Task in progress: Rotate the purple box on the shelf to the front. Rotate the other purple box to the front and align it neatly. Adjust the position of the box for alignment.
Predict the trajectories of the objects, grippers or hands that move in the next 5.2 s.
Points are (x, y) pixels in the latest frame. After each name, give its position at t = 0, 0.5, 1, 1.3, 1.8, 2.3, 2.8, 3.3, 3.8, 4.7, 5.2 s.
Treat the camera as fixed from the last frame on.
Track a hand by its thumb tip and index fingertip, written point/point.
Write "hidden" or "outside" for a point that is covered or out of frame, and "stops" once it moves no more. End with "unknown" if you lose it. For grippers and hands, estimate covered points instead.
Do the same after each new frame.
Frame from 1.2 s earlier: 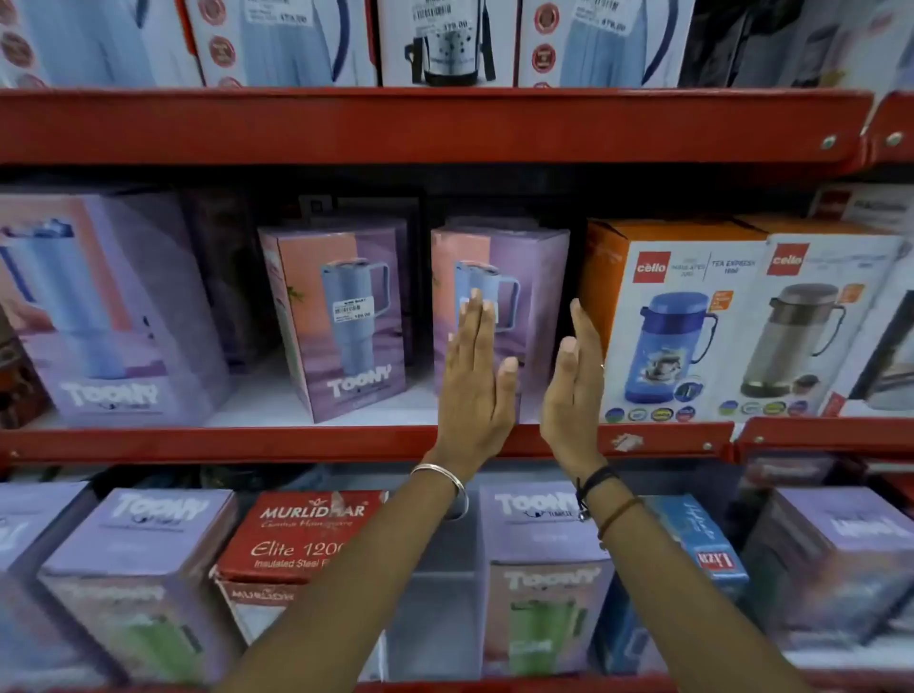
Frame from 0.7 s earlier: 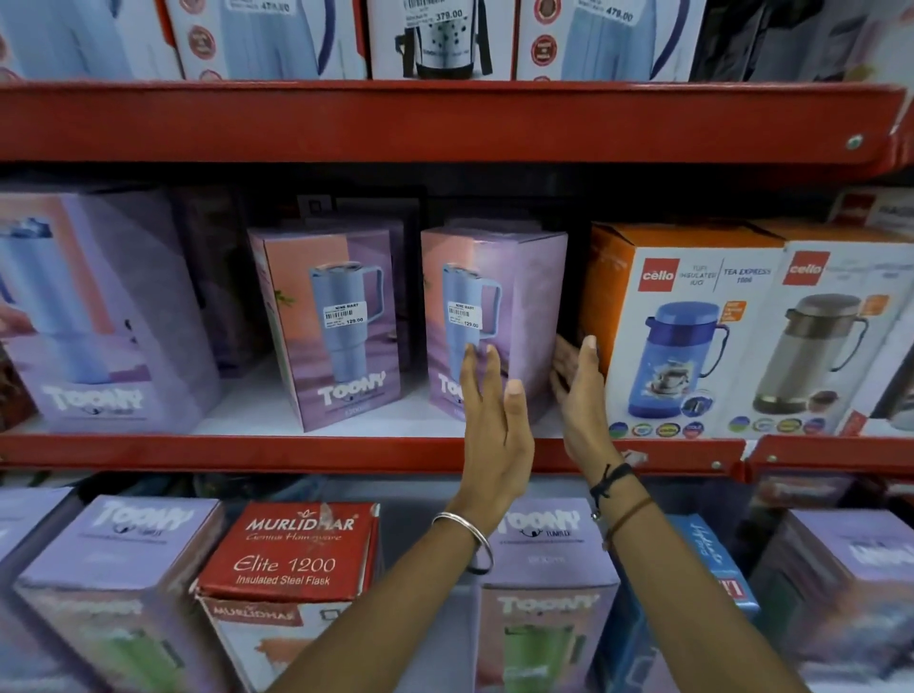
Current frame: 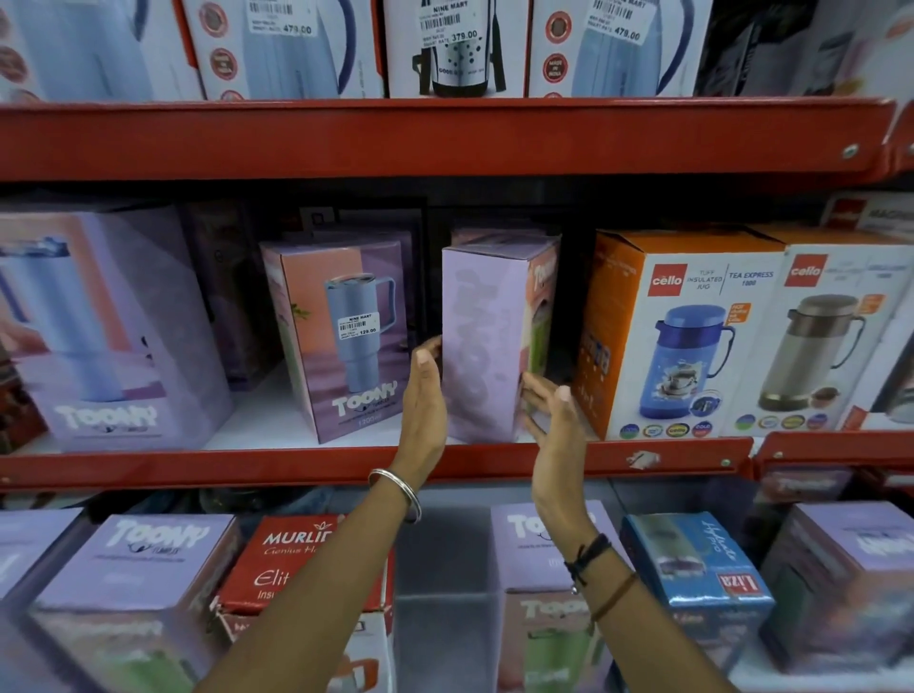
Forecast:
left hand: (427, 344)/(447, 331) (496, 388)/(484, 349) (438, 344)/(448, 330) (433, 340)/(447, 326) (293, 358)/(302, 318) (221, 316)/(287, 313) (220, 338)/(289, 327) (227, 321)/(266, 310) (234, 323)/(301, 319) (235, 356)/(282, 335) (199, 390)/(264, 357)
right hand: (561, 386)/(525, 371) (584, 310)/(541, 315) (615, 348)/(568, 340) (602, 352)/(567, 341) (456, 379)/(450, 336) (316, 370)/(347, 335) (387, 336)/(372, 314) (346, 378)/(373, 337) (333, 361)/(370, 326) (426, 365)/(409, 357) (430, 388)/(411, 376)

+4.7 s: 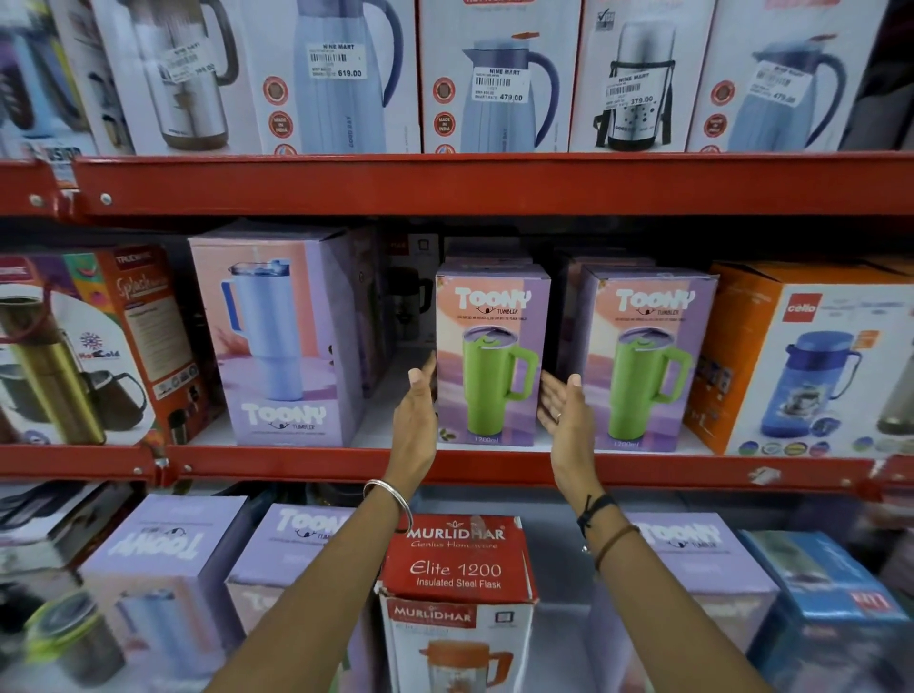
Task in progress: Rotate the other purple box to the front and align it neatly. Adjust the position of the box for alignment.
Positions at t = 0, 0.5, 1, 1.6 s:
left hand: (420, 365)/(439, 349) (416, 392)/(434, 367) (462, 413)/(457, 372) (590, 369)/(581, 351)
right hand: (570, 379)/(542, 372) (584, 400)/(552, 389) (626, 411)/(593, 386) (736, 376)/(687, 368)

